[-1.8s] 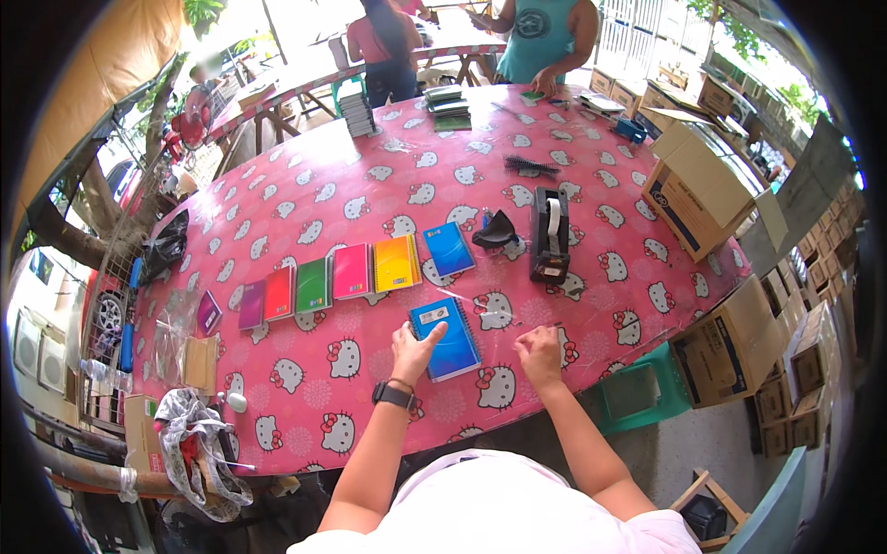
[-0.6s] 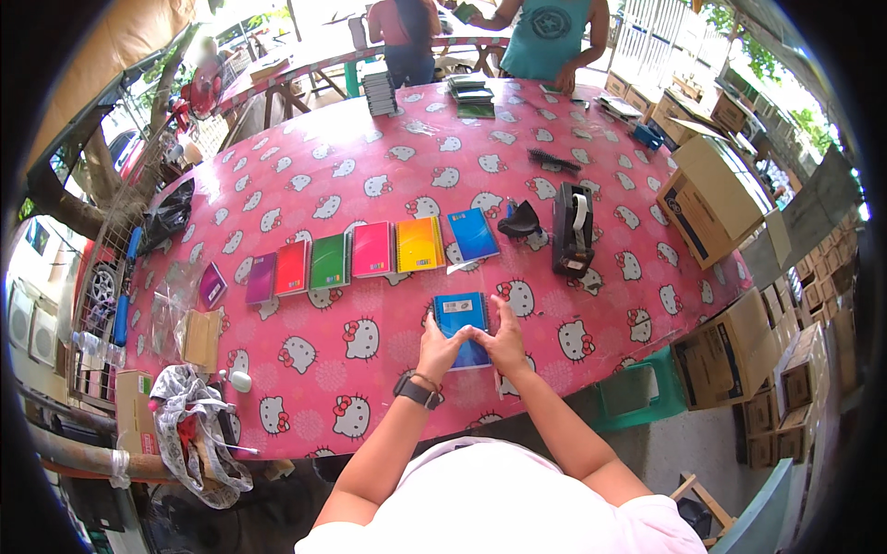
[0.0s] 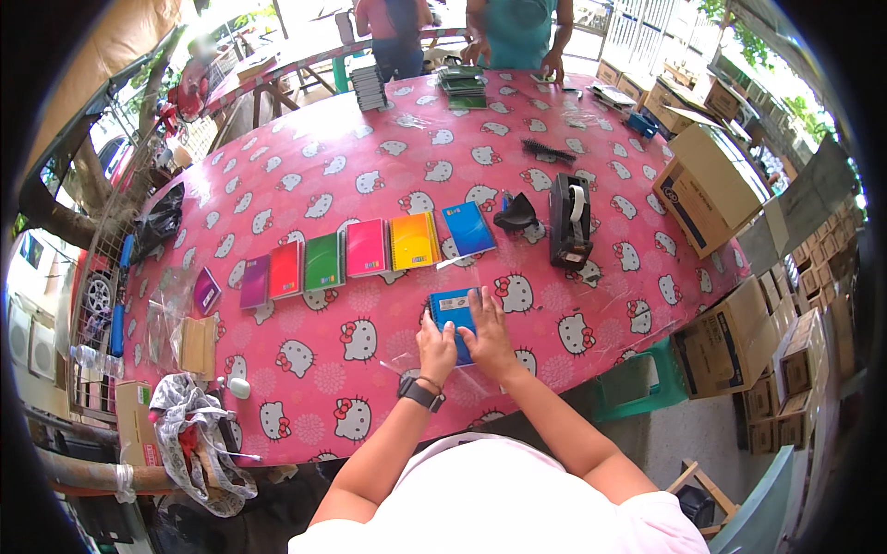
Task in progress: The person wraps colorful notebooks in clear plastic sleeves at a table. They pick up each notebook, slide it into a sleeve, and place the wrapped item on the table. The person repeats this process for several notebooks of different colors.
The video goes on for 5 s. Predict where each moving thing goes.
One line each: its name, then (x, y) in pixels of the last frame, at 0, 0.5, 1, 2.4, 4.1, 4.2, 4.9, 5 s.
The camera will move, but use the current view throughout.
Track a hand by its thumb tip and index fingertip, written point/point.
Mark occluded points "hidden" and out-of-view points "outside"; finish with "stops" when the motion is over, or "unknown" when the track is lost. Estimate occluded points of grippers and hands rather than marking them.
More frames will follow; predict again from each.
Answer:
clear plastic wrap: (457, 339) (438, 344) (448, 329) (463, 330) stops
left hand: (451, 322)/(428, 310) (392, 352)/(366, 335) (425, 350)/(420, 333) unknown
right hand: (461, 329)/(475, 292) (461, 329)/(464, 294) (441, 323)/(448, 321) (444, 319)/(457, 318) (450, 318)/(462, 319) (447, 319)/(459, 320) (449, 327)/(450, 322) (458, 339)/(448, 322)

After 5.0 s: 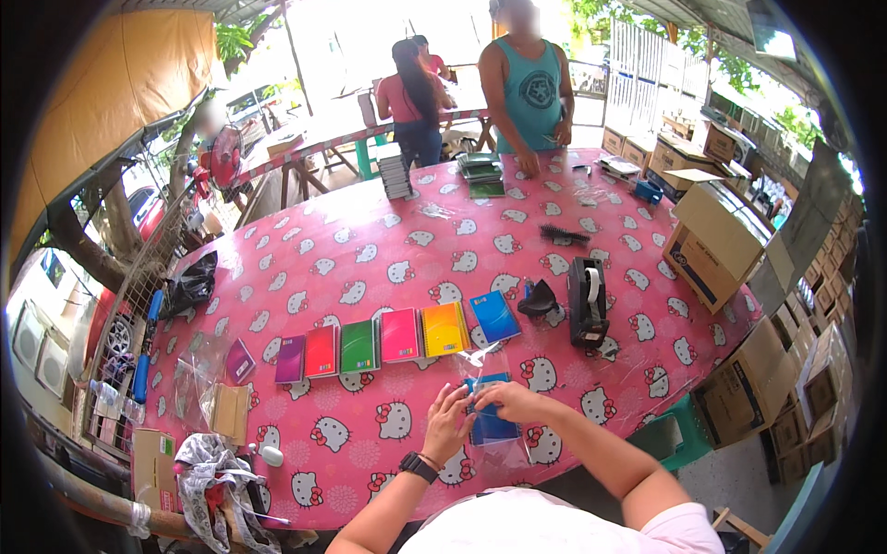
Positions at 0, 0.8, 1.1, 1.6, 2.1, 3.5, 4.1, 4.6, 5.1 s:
stack of spiral notebooks with blue cover: (492, 411) (489, 408) (491, 410) (492, 412) (493, 414) (473, 419) stops
clear plastic wrap: (492, 415) (491, 422) (493, 418) (494, 421) (496, 424) (469, 409) (472, 412) stops
piece of clear tape: hidden hidden hidden (592, 333) (482, 389) hidden hidden hidden hidden
piece of clear tape: hidden hidden hidden hidden hidden hidden hidden (593, 308) (537, 352)
left hand: (472, 416)/(469, 393) (498, 422)/(490, 386) (493, 423)/(486, 387) unknown
right hand: (487, 420)/(477, 405) (481, 442)/(485, 393) (573, 369)/(577, 360) (594, 325)/(605, 321) (485, 395)/(495, 383) (525, 431)/(499, 418) (522, 440)/(481, 433) (597, 309)/(600, 310) (541, 356)/(542, 362)

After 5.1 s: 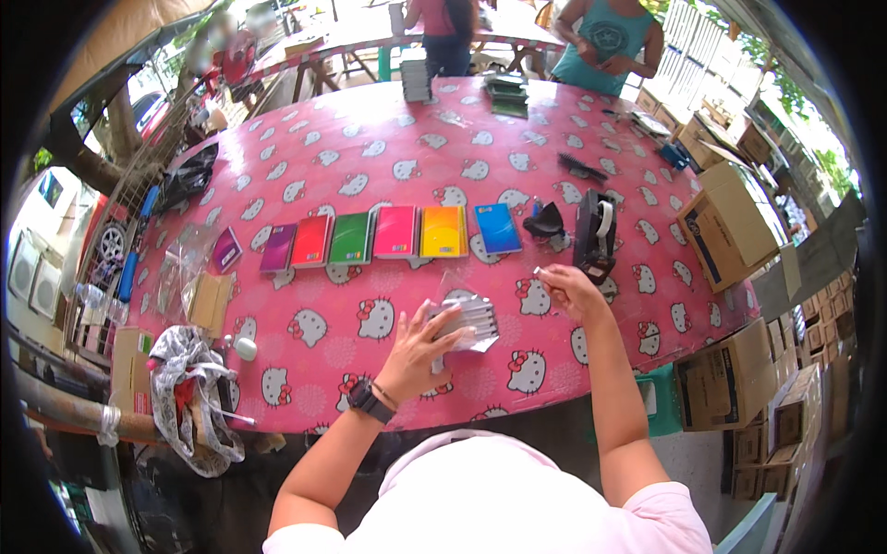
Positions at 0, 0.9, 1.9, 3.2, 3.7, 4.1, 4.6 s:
stack of spiral notebooks with blue cover: (468, 325) (465, 324) (466, 332) (470, 331) (471, 335) (495, 321) (477, 340)
clear plastic wrap: (467, 320) (465, 317) (463, 326) (469, 328) (470, 332) (507, 314) (477, 328)
piece of clear tape: (538, 271) (484, 277) (459, 315) (458, 317) hidden hidden hidden
left hand: (444, 366)/(469, 327) (466, 348)/(455, 303) (454, 324)/(433, 290) (476, 371)/(474, 321) (455, 361)/(451, 289) (476, 356)/(452, 286) (461, 315)/(432, 259)
right hand: (541, 276)/(541, 283) (483, 288)/(478, 287) (461, 315)/(468, 310) (458, 323)/(474, 301) (534, 308)/(537, 313) (497, 374)/(488, 345) (491, 316)/(495, 295)

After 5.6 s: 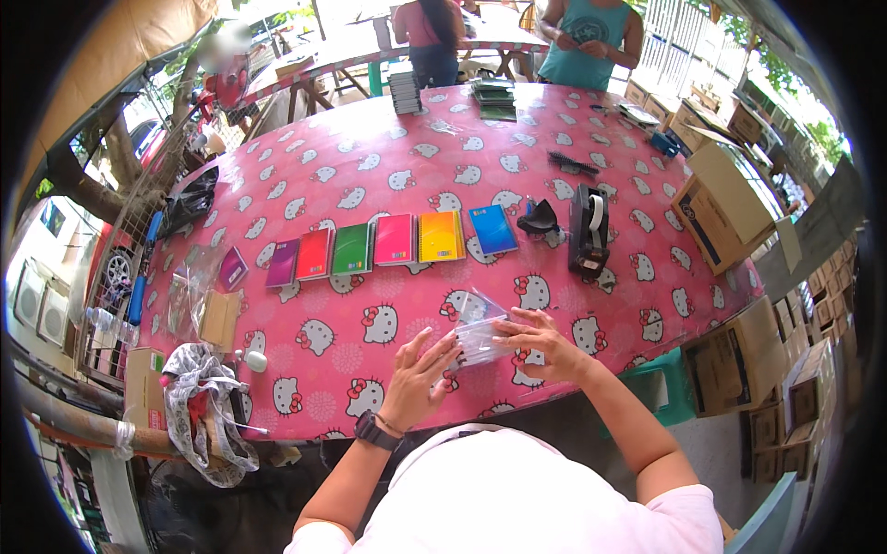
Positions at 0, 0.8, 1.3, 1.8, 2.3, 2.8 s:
piece of clear tape: hidden hidden (593, 271) (454, 316) (482, 349) hidden
left hand: (440, 384)/(459, 348) (447, 389)/(476, 351) (448, 384)/(477, 348) (451, 390)/(481, 350) (473, 378)/(475, 332) (478, 331)/(476, 316)
right hand: (525, 373)/(492, 347) (587, 256)/(583, 247) (586, 270)/(586, 274) (458, 322)/(478, 320) (494, 355)/(493, 338) (488, 335)/(483, 317)

